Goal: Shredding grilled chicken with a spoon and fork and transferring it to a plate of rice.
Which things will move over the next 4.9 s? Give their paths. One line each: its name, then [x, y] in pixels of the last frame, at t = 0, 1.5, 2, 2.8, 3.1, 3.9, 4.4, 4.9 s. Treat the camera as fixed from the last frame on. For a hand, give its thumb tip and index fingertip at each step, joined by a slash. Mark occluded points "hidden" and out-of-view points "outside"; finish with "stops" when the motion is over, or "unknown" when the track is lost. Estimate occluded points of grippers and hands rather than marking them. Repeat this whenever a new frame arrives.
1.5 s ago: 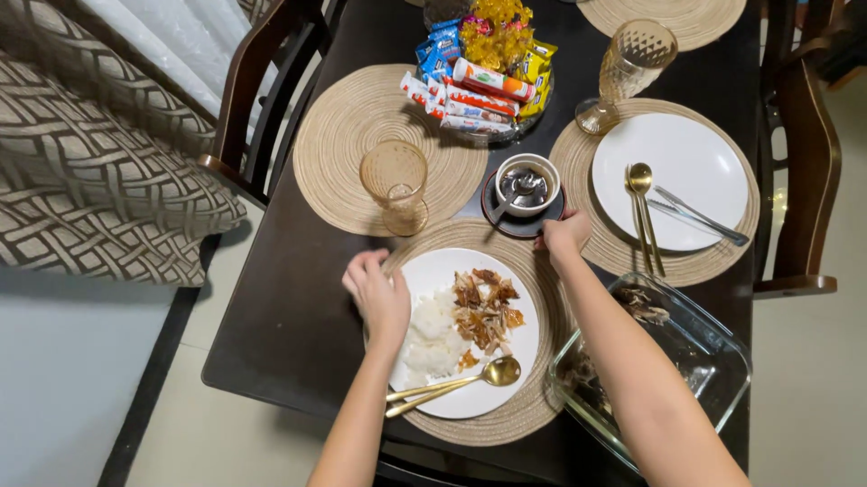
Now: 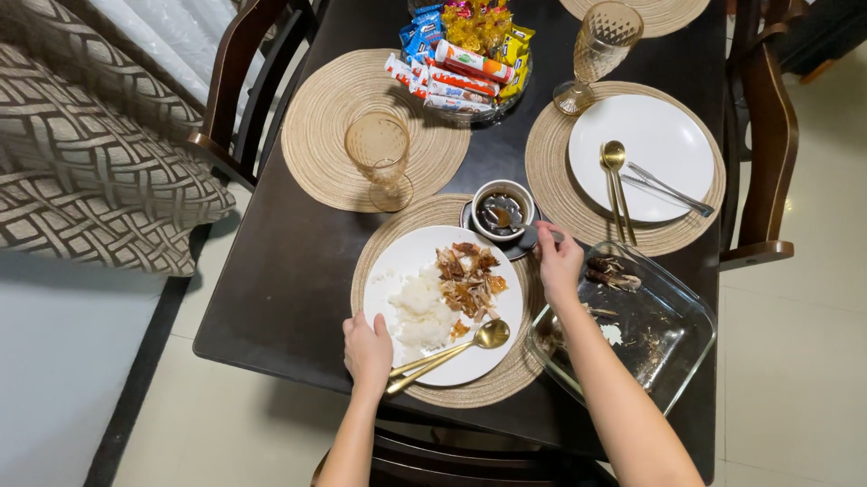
silver sauce spoon: [530, 226] [516, 280] [491, 282] [521, 283] [524, 231] [530, 231] [515, 286] [485, 257]
right hand: [542, 228]/[537, 224] [551, 285]/[541, 281] [517, 287]/[510, 280] [549, 287]/[542, 280] [555, 238]/[546, 233] [567, 238]/[558, 234] [543, 287]/[536, 283] [508, 257]/[502, 250]

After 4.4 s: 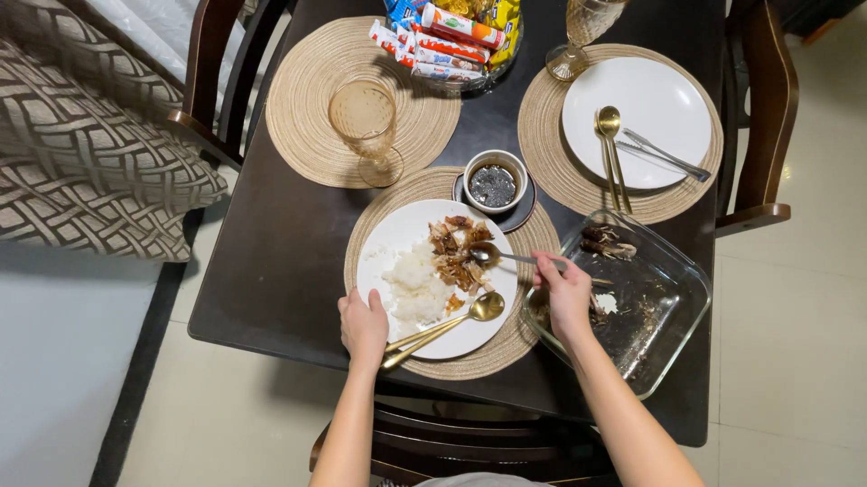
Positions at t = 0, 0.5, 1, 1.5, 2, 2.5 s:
silver sauce spoon: [512, 257] [482, 229] [505, 256] [522, 210] [526, 190] [524, 259]
right hand: [540, 258]/[533, 254] [504, 228]/[498, 222] [537, 267]/[530, 260] [551, 218]/[543, 211] [552, 191]/[546, 188] [552, 261]/[545, 255]

